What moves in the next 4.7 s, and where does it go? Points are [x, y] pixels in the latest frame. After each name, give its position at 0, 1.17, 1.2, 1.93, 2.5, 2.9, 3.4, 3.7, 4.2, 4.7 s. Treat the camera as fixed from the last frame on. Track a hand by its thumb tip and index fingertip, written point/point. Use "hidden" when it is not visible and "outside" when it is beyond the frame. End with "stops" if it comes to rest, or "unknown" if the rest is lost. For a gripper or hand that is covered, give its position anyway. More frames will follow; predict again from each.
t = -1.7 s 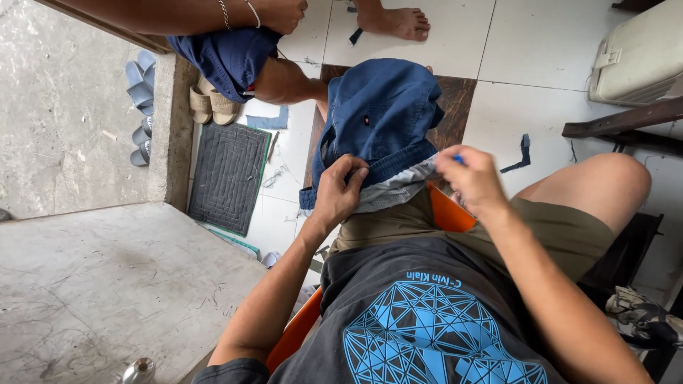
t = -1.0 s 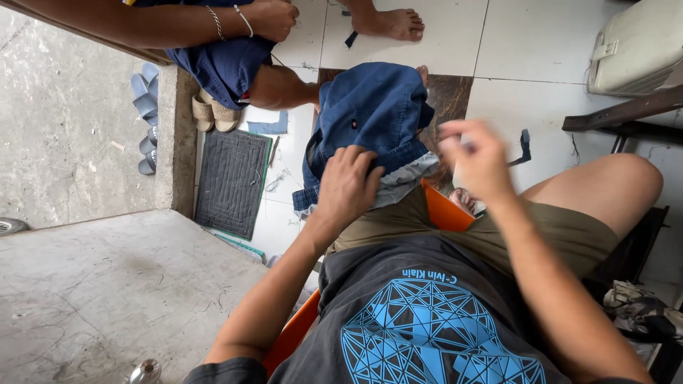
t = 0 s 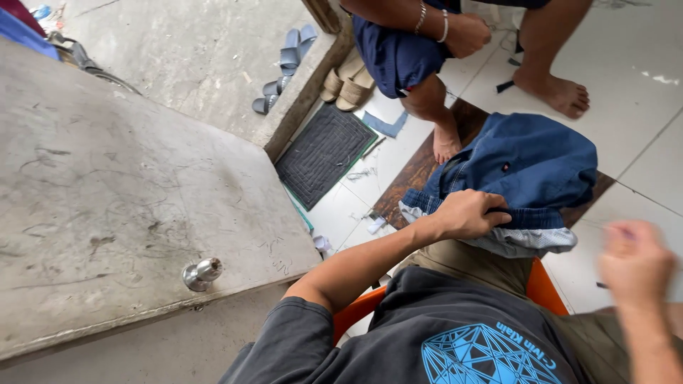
blue shorts with grey mesh lining: [514, 179] [507, 183] [507, 182] [499, 185] [492, 179] [497, 179] [499, 184] [498, 180] [492, 178] [493, 177]
small blue seam ripper: hidden [533, 296] [538, 296] [540, 278] [542, 261] [542, 227] [573, 197] [571, 191] [534, 240] [542, 241]
left hand: [505, 219]/[501, 214] [500, 199]/[496, 205] [500, 199]/[496, 205] [491, 194]/[490, 199] [490, 224]/[496, 210] [468, 175]/[486, 171] [486, 221]/[488, 196] [481, 201]/[479, 206] [484, 203]/[480, 214] [481, 192]/[480, 201]
right hand: [619, 234]/[620, 233] [548, 234]/[547, 262] [544, 238]/[544, 264] [506, 241]/[515, 257] [546, 218]/[545, 239] [507, 220]/[535, 183] [559, 185]/[547, 183] [552, 183]/[541, 184] [498, 214]/[517, 225] [507, 221]/[511, 222]

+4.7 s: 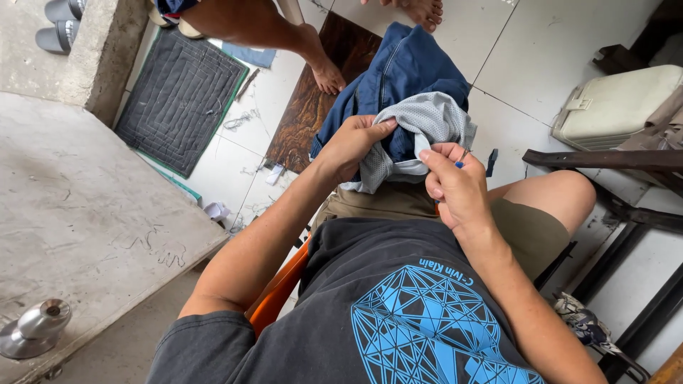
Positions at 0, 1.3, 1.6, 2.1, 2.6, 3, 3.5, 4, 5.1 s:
blue shorts with grey mesh lining: [401, 105] [418, 111] [422, 110] [431, 124] [420, 109] [416, 111] [412, 109] [444, 124] [409, 133]
small blue seam ripper: [459, 164] [505, 182] [537, 181] [528, 177] [519, 173] [517, 172] [493, 190] hidden [487, 208]
left hand: [392, 123]/[392, 134] [401, 181]/[424, 177] [407, 179]/[435, 160] [426, 137]/[412, 95] [452, 173]/[437, 165] [441, 171]/[431, 178] [452, 180]/[433, 194] [419, 229]/[397, 239] [446, 190]/[437, 196]
right hand: [424, 152]/[427, 151] [523, 138]/[519, 152] [512, 149]/[523, 153] [510, 145]/[495, 180] [484, 150]/[486, 169] [485, 143]/[487, 171] [446, 172]/[455, 178] [451, 190]/[443, 195] [473, 196]/[464, 186]

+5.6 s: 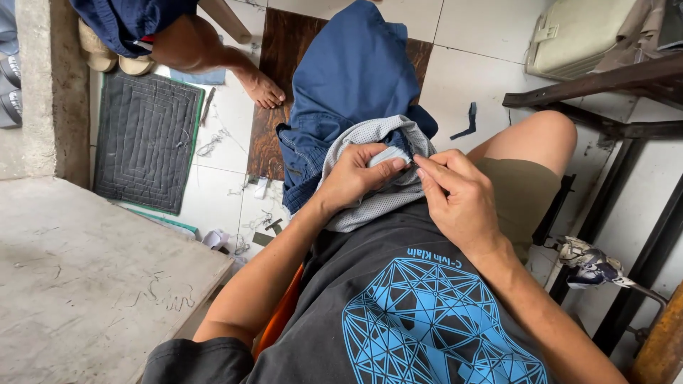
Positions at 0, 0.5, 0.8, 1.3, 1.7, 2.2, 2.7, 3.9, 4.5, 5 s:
small blue seam ripper: [440, 183] [439, 181] [439, 179] [438, 176] [457, 144] [443, 140] [461, 148] [447, 179] [442, 153] [464, 152]
left hand: [404, 163]/[396, 173] [405, 162]/[397, 171] [405, 163]/[398, 171] [408, 163]/[396, 175] [404, 171]/[394, 180] [399, 176]/[397, 189] [399, 155]/[397, 168] [411, 163]/[404, 184] [412, 171]/[406, 190] [406, 171]/[406, 181]
right hand: [422, 168]/[411, 155] [423, 167]/[411, 153] [421, 165]/[411, 152] [416, 160]/[413, 157] [420, 143]/[431, 121] [405, 126]/[419, 142] [438, 141]/[435, 119] [427, 161]/[425, 155] [411, 147]/[421, 151] [438, 142]/[437, 137]

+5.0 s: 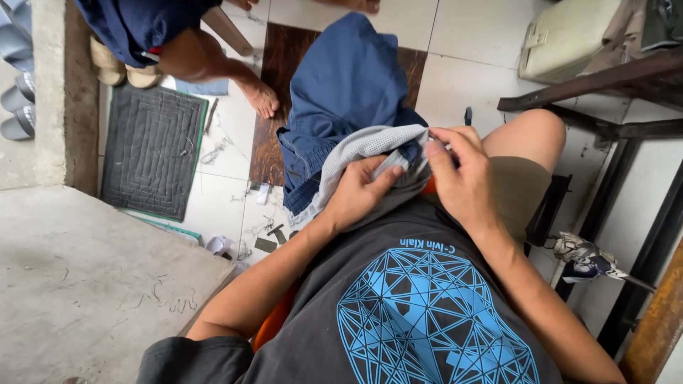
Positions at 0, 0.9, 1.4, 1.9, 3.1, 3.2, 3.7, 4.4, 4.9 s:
blue shorts with grey mesh lining: [350, 117] [358, 121] [355, 137] [347, 141] [345, 143] [341, 142] [342, 123] [319, 128] [323, 125]
small blue seam ripper: [452, 157] [447, 190] [445, 188] hidden hidden hidden hidden hidden [380, 170]
left hand: [399, 176]/[400, 185] [407, 176]/[400, 193] [405, 176]/[399, 190] [411, 175]/[400, 192] [379, 179]/[380, 194] [376, 173]/[379, 178] [376, 168]/[378, 180] [352, 156]/[356, 158] [353, 160]/[357, 158]
right hand: [429, 148]/[428, 143] [424, 179]/[421, 172] [420, 178]/[415, 171] [426, 169]/[419, 175] [391, 132]/[399, 142] [385, 136]/[392, 141] [370, 142]/[386, 142] [396, 135]/[384, 128] [361, 160]/[350, 151]

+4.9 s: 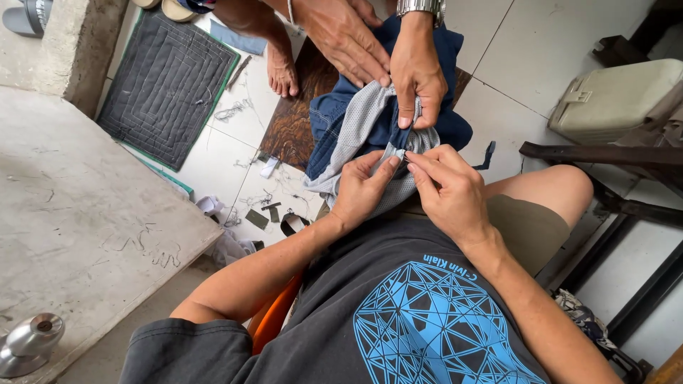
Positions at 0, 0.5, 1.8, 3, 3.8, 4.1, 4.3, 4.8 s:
small blue seam ripper: [431, 179] [427, 158] [433, 148] [425, 157] [427, 168] hidden hidden hidden
right hand: [413, 164]/[405, 152] [410, 150]/[409, 144] [410, 134]/[406, 135] [406, 142]/[403, 133] [411, 151]/[405, 147] [408, 147]/[400, 144] stops

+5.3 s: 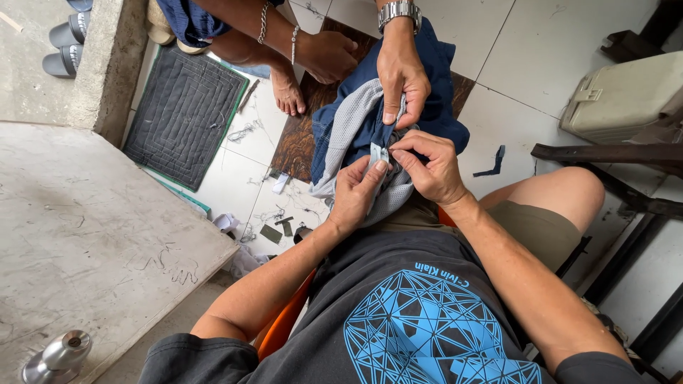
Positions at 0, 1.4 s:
left hand: [386, 164]/[391, 172] [379, 151]/[390, 151]
right hand: [392, 149]/[388, 154] [398, 126]/[402, 136]

